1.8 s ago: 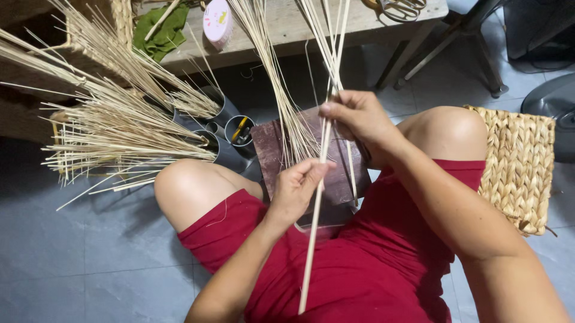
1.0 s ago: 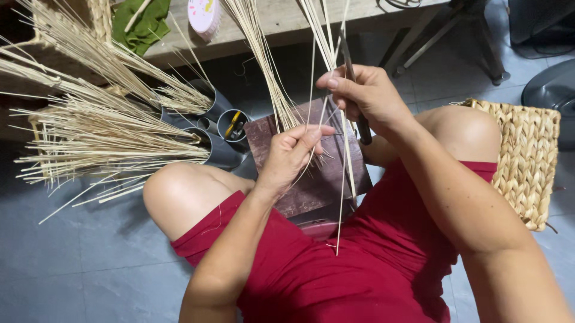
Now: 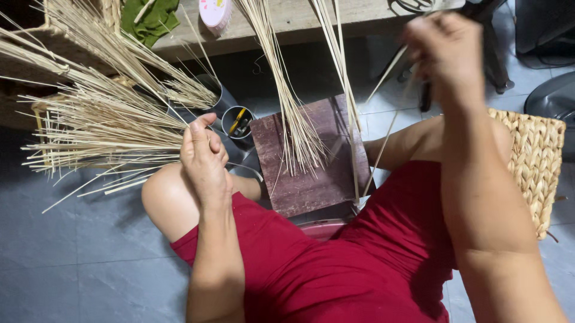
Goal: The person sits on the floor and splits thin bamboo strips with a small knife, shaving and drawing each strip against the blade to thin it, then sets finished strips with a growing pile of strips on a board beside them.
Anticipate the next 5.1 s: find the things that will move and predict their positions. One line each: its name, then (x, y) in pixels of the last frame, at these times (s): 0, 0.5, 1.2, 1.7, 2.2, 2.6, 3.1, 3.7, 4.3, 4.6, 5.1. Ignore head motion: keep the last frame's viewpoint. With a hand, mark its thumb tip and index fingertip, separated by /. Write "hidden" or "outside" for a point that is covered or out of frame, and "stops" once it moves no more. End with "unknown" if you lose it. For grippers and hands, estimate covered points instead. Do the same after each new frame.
small knife with black handle: (433, 63) (440, 45) outside (505, 38) (470, 13) outside outside (399, 27) (279, 117) (304, 145) (336, 162)
long bamboo strip: (409, 85) (412, 67) (419, 21) (489, 30) outside (369, 14) outside (228, 84) (168, 54) (202, 73) (241, 98)
thin bamboo sliver: (184, 121) (197, 130) (216, 41) (330, 59) hidden hidden hidden hidden hidden hidden hidden
thin bamboo strip: (397, 57) (269, 80) hidden hidden hidden hidden hidden hidden hidden hidden hidden
left hand: (194, 124)/(212, 119) (176, 140)/(184, 124) (205, 70)/(209, 48) (352, 85)/(326, 56) (292, 109)/(312, 104) (126, 125)/(145, 122) (177, 136)/(182, 129) (171, 69)/outside (142, 67)/(146, 41) (191, 97)/(185, 64) (236, 116)/(230, 89)
right hand: (413, 22)/(413, 34) (257, 94)/(262, 92) outside outside outside outside outside (231, 133)/(231, 129) (271, 75)/(225, 53) (310, 117)/(247, 61) (355, 131)/(275, 99)

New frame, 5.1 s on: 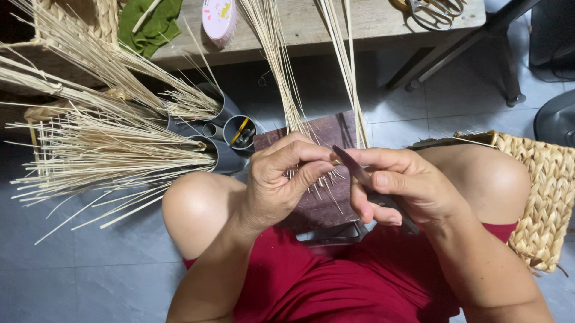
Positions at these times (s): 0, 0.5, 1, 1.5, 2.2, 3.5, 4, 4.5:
small knife with black handle: (372, 187) (378, 188) (381, 187) (384, 181) (388, 173) (398, 170) stops
long bamboo strip: (332, 158) (338, 159) (342, 159) (346, 153) (350, 146) (359, 139) stops
left hand: (331, 166)/(330, 156) (336, 166)/(335, 156) (340, 166)/(340, 155) (344, 157)/(342, 148) (349, 147)/(346, 139) (357, 143)/(352, 136) stops
right hand: (381, 175)/(344, 156) (384, 175)/(346, 158) (388, 175)/(353, 159) (390, 171)/(358, 154) (392, 162)/(357, 146) (404, 156)/(366, 141) stops

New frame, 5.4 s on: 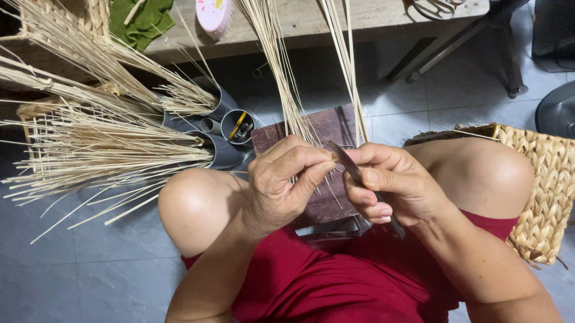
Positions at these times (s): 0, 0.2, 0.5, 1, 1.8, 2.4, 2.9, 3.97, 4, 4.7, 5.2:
small knife with black handle: (365, 186) (364, 184) (365, 183) (368, 180) (358, 175) (351, 179) (349, 177) (359, 163) (359, 163) (352, 156) (349, 154)
long bamboo strip: (335, 159) (337, 159) (341, 161) (341, 159) (332, 138) (328, 141) (326, 136) (336, 130) (335, 131) (331, 124) (330, 124)
left hand: (332, 161)/(327, 156) (334, 164)/(330, 157) (337, 164)/(333, 158) (336, 162)/(332, 156) (326, 142)/(323, 134) (327, 145)/(321, 137) (325, 145)/(322, 136) (329, 140)/(327, 130) (328, 139)/(328, 130) (327, 134)/(325, 126) (323, 134)/(323, 125)
right hand: (371, 172)/(347, 161) (372, 169)/(353, 162) (374, 168)/(356, 161) (375, 164)/(351, 156) (368, 160)/(341, 136) (360, 161)/(339, 134) (355, 161)/(338, 133) (362, 144)/(349, 122) (362, 143)/(349, 121) (354, 136)/(342, 118) (350, 133)/(339, 123)

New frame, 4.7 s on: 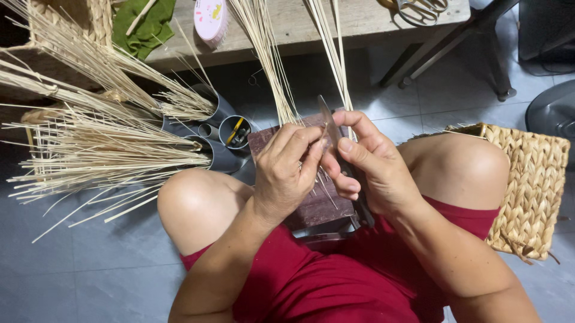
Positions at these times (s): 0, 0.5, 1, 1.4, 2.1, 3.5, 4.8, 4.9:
small knife with black handle: (345, 160) (342, 157) (351, 148) (336, 149) (310, 170) (325, 165) (324, 143) (323, 145)
long bamboo strip: (324, 130) (323, 130) (326, 132) (321, 125) (306, 111) (312, 74) (296, 115) (296, 115)
left hand: (321, 139)/(318, 131) (317, 139)/(316, 130) (316, 142)/(318, 134) (303, 129)/(297, 104) (318, 132)/(303, 99) (311, 80)/(309, 78) (286, 79)/(288, 71) (288, 82)/(290, 73)
right hand: (346, 141)/(334, 124) (342, 138)/(332, 128) (352, 131)/(344, 119) (332, 130)/(324, 124) (286, 140)/(286, 142) (296, 132)/(298, 136) (308, 133)/(308, 136) (306, 132)/(307, 139)

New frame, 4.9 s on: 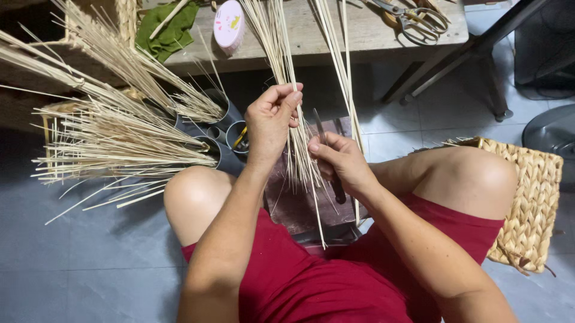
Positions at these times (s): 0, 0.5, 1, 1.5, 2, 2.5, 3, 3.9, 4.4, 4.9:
small knife with black handle: (329, 157) (333, 150) (339, 143) (354, 134) (415, 121) (377, 131) (402, 113) (333, 225) (363, 245) (360, 264)
long bamboo strip: (303, 126) (320, 130) (326, 126) (343, 120) (405, 105) (364, 119) (350, 133) (281, 275) (329, 228) (339, 227)
thin bamboo strip: hidden (302, 123) (273, 125) (276, 124) (327, 121) (332, 124) stops
left hand: (297, 94)/(300, 85) (300, 100)/(302, 94) (274, 90)/(285, 85) (273, 87)/(273, 72) (332, 88)/(330, 76) (343, 92)/(349, 78) (243, 227)/(250, 220) (315, 208)/(325, 194) (326, 237)/(329, 223) (333, 239)/(335, 229)
right hand: (312, 143)/(312, 150) (318, 136)/(318, 144) (326, 130)/(327, 129) (344, 116)/(342, 116) (408, 102)/(406, 101) (369, 114)/(370, 113) (396, 91)/(395, 97) (325, 228)/(307, 224) (376, 249)/(345, 212) (373, 259)/(348, 219)

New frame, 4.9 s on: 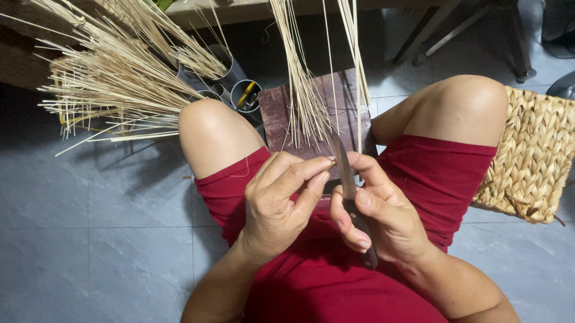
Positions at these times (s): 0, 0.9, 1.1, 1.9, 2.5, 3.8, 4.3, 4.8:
long bamboo strip: (331, 161) (331, 165) (331, 165) (328, 165) (328, 161) (336, 180) (333, 177) (331, 180)
left hand: (324, 173)/(325, 159) (325, 174)/(326, 162) (327, 175)/(327, 164) (324, 177)/(327, 164) (333, 180)/(329, 160) (334, 183)/(326, 178) (330, 184)/(324, 178) (329, 183)/(324, 180)
right hand: (364, 192)/(342, 158) (363, 196)/(342, 163) (363, 197)/(341, 163) (359, 200)/(338, 164) (359, 197)/(339, 161) (362, 203)/(343, 169) (364, 196)/(343, 166) (360, 201)/(339, 172)

